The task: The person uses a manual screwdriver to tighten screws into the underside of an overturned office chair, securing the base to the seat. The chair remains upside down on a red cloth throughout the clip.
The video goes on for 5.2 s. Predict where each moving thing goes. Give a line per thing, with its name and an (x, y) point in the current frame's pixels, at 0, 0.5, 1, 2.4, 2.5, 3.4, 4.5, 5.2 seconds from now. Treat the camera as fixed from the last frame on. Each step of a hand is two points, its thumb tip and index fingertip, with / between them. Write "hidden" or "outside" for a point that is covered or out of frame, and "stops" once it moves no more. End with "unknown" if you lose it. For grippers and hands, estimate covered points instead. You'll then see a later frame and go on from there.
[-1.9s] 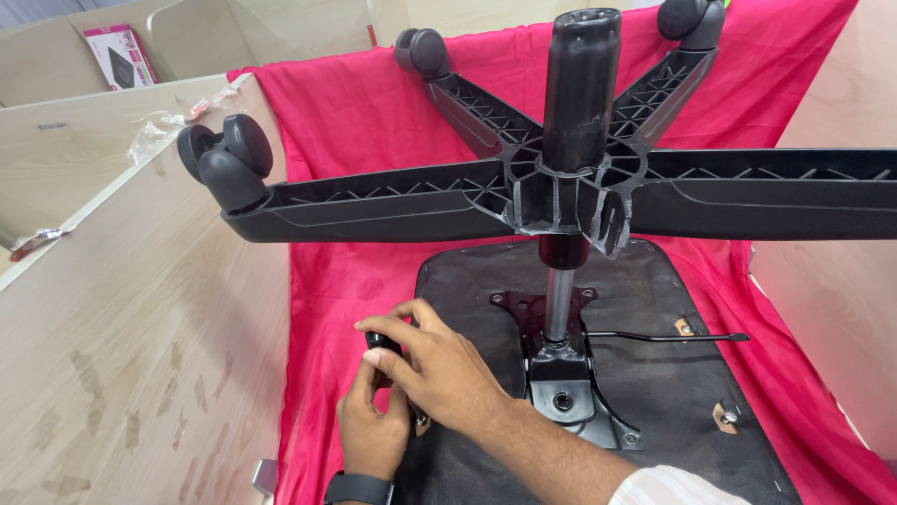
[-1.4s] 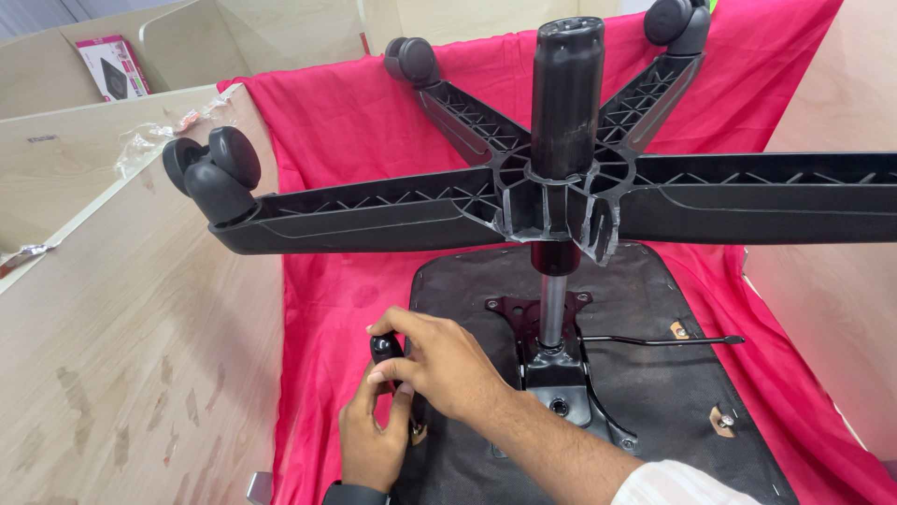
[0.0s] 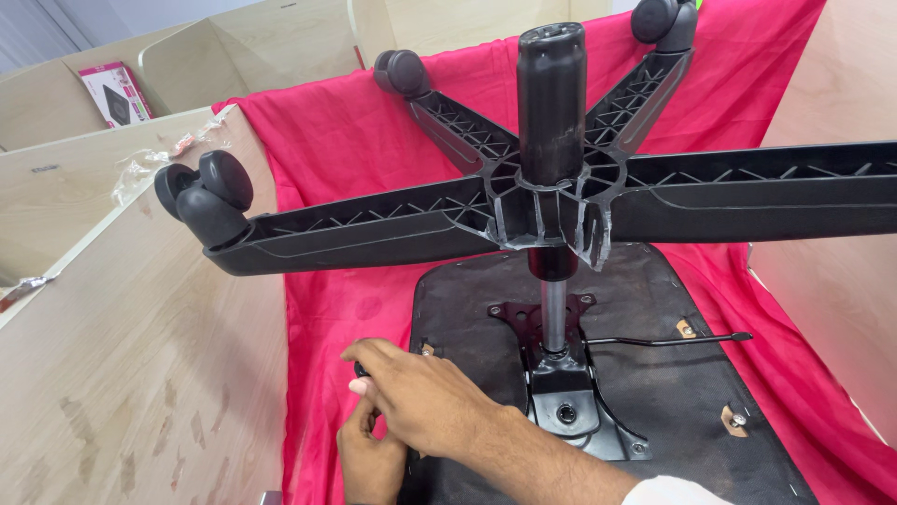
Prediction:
black-handled screwdriver: (364, 373) (367, 371) (366, 375) (379, 378) (376, 387) (383, 387) (375, 385) (372, 380)
left hand: (404, 407)/(401, 392) (399, 403)/(380, 372) (395, 409)/(381, 383) (409, 404)/(396, 386) (407, 404)/(393, 394) (399, 396)/(408, 397) (406, 388)/(400, 393) (402, 397)/(406, 378)
right hand: (355, 390)/(349, 358) (353, 382)/(343, 356) (372, 393)/(357, 336) (352, 401)/(352, 361) (357, 401)/(347, 374) (375, 401)/(364, 364) (353, 400)/(346, 359) (351, 398)/(341, 355)

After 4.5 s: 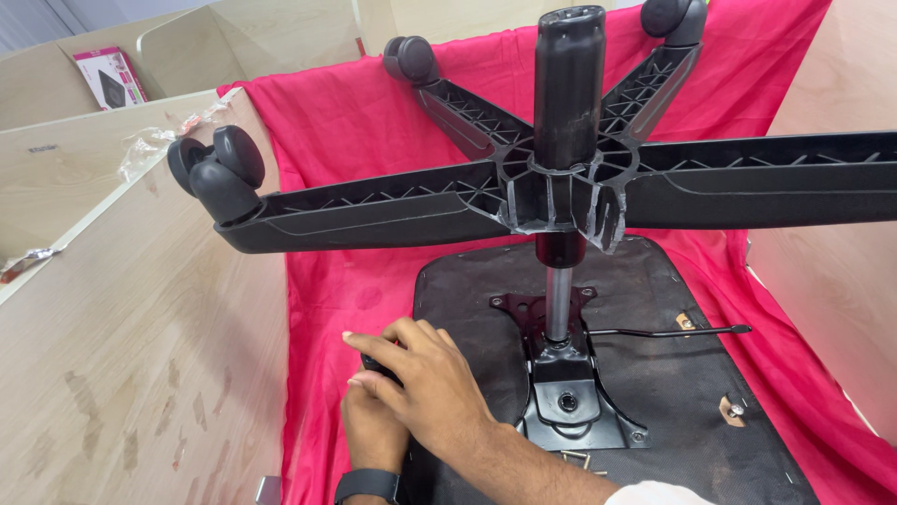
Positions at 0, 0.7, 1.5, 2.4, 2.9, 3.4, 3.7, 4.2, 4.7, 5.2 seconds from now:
black-handled screwdriver: (377, 368) (374, 362) (366, 364) (374, 367) (385, 365) (388, 357) (376, 352) (398, 342) (405, 341) (393, 360)
left hand: (406, 373)/(401, 378) (404, 381)/(407, 363) (399, 370)/(384, 364) (400, 381)/(391, 372) (408, 390)/(388, 379) (408, 386)/(395, 379) (404, 379)/(389, 368) (357, 371)/(394, 338) (418, 367)/(406, 359) (412, 377)/(415, 359)
right hand: (357, 380)/(350, 340) (355, 377)/(345, 336) (358, 378)/(342, 336) (356, 388)/(366, 326) (366, 387)/(370, 325) (352, 369)/(369, 327) (367, 364)/(357, 324) (374, 346)/(376, 301) (387, 351)/(390, 315) (376, 368)/(380, 330)

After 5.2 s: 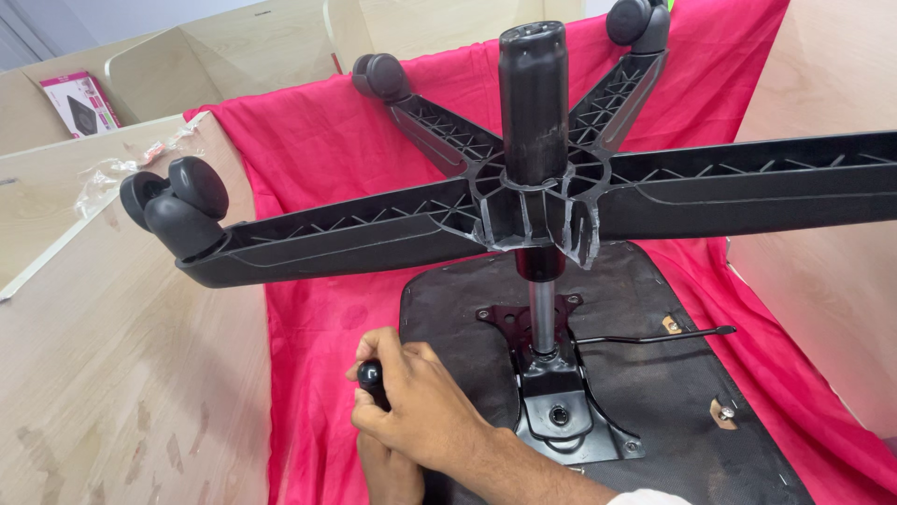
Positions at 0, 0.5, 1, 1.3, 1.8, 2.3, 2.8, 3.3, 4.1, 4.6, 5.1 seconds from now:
black-handled screwdriver: (374, 384) (379, 378) (381, 377) (371, 369) (356, 393) (373, 373) (362, 382) (358, 375) (373, 372) (367, 383) (376, 389)
left hand: (396, 400)/(399, 380) (399, 410)/(385, 382) (391, 404)/(382, 378) (395, 393)/(377, 390) (397, 385)/(363, 363) (412, 401)/(341, 375) (387, 413)/(381, 395) (391, 404)/(377, 385) (401, 397)/(383, 393) (402, 402)/(380, 386) (404, 407)/(386, 389)
right hand: (354, 397)/(358, 357) (344, 394)/(369, 355) (366, 389)/(342, 356) (359, 389)/(341, 338) (324, 434)/(333, 359) (337, 408)/(363, 339) (353, 402)/(332, 352) (355, 392)/(334, 345) (349, 388)/(352, 338) (340, 413)/(342, 344) (341, 419)/(351, 362)

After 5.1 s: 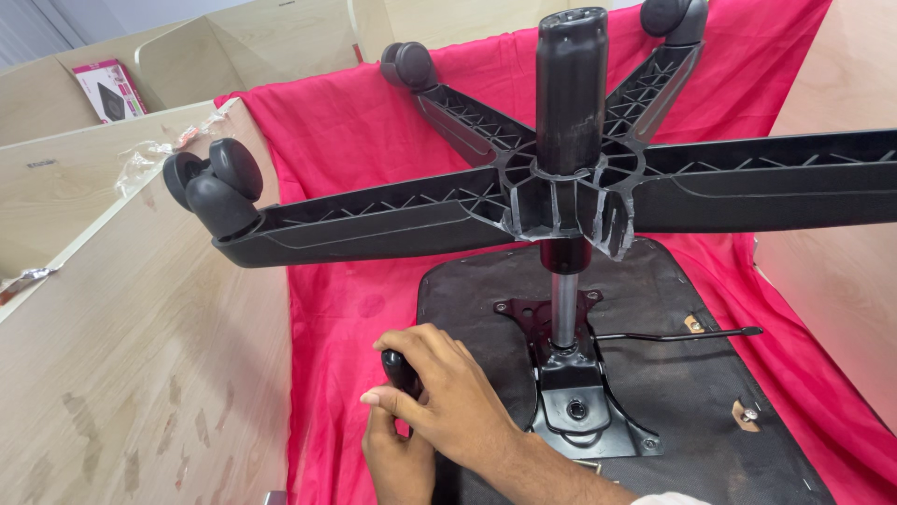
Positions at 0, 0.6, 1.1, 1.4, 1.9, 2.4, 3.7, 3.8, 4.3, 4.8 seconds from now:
black-handled screwdriver: (402, 375) (414, 365) (401, 377) (423, 356) (420, 360) (435, 361) (539, 361) (543, 359) (555, 357) (617, 312)
left hand: (428, 394)/(410, 376) (435, 395)/(413, 374) (427, 393)/(408, 375) (444, 415)/(423, 391) (442, 430)/(431, 418) (456, 414)/(449, 398) (520, 451)/(510, 432) (519, 448)/(513, 439) outside/(623, 466) (622, 497)/(612, 486)
right hand: (371, 400)/(381, 346) (388, 379)/(417, 291) (377, 407)/(382, 337) (404, 372)/(423, 301) (390, 381)/(406, 342) (404, 379)/(417, 316) (520, 381)/(522, 346) (523, 379)/(525, 345) (530, 376)/(533, 341) (582, 306)/(597, 289)

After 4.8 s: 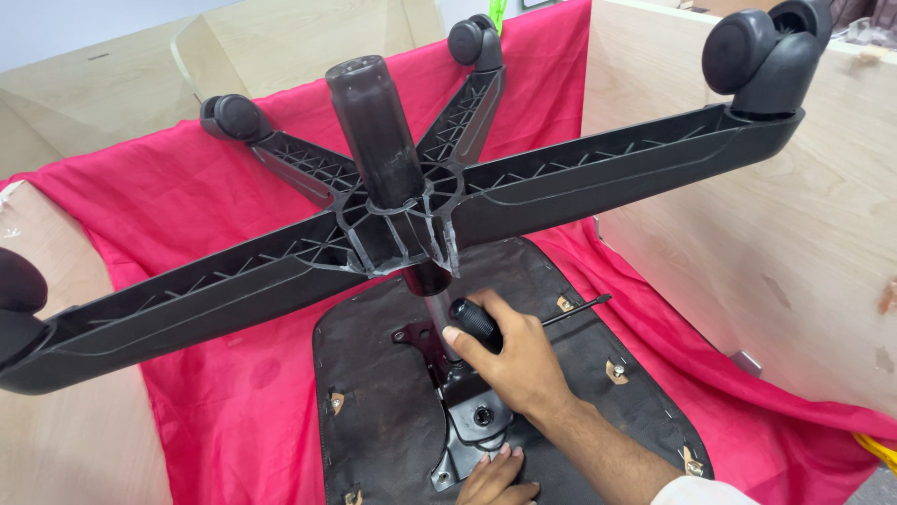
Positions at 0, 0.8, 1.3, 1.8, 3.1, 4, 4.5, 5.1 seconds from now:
black-handled screwdriver: (479, 327) (565, 276) (623, 271) (610, 259) (563, 268) (579, 251) stops
left hand: (539, 491)/(530, 482) (571, 360)/(538, 304) (550, 376)/(530, 316) (546, 370)/(540, 316) (575, 275)/(567, 247) (591, 253)/(578, 232) (591, 253)/(572, 227) (586, 256)/(576, 235)
right hand: (445, 331)/(460, 309) (541, 269)/(567, 256) (642, 228)/(650, 256) (599, 250)/(624, 242) (562, 289)/(572, 257) (584, 274)/(579, 243) (574, 274)/(577, 250) (568, 268)/(575, 236)

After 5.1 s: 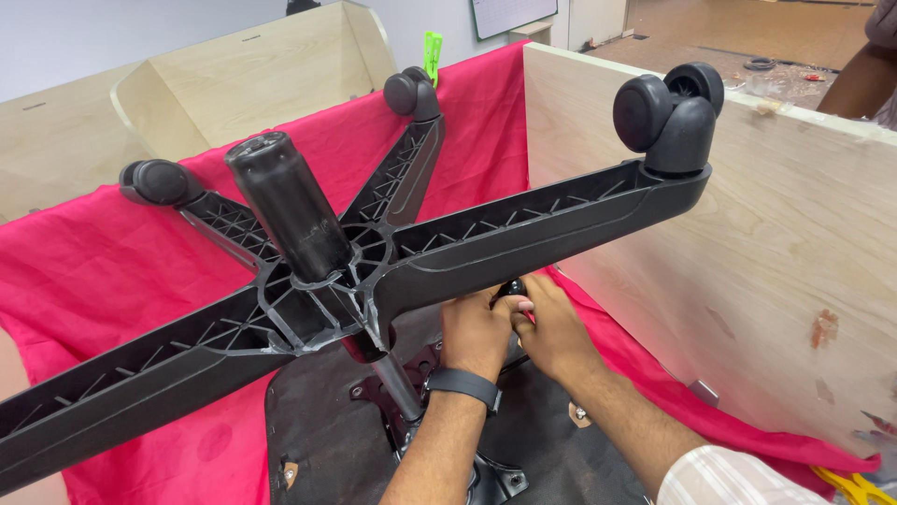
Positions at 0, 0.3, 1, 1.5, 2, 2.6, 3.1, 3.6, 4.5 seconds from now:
black-handled screwdriver: (513, 293) (507, 294) (502, 293) (504, 294) (506, 296) (497, 297) (500, 298) (505, 304) (490, 308)
left hand: (525, 299)/(515, 277) (538, 297)/(505, 281) (533, 295)/(510, 282) (527, 303)/(506, 283) (505, 299)/(506, 274) (505, 300)/(497, 274) (508, 306)/(499, 277) (499, 305)/(498, 279) (496, 311)/(495, 282)
right hand: (510, 310)/(515, 277) (518, 316)/(517, 291) (504, 316)/(509, 283) (497, 319)/(509, 276) (493, 319)/(506, 287) (495, 320)/(502, 288) (498, 316)/(515, 289) (500, 322)/(530, 285) (488, 323)/(494, 285)

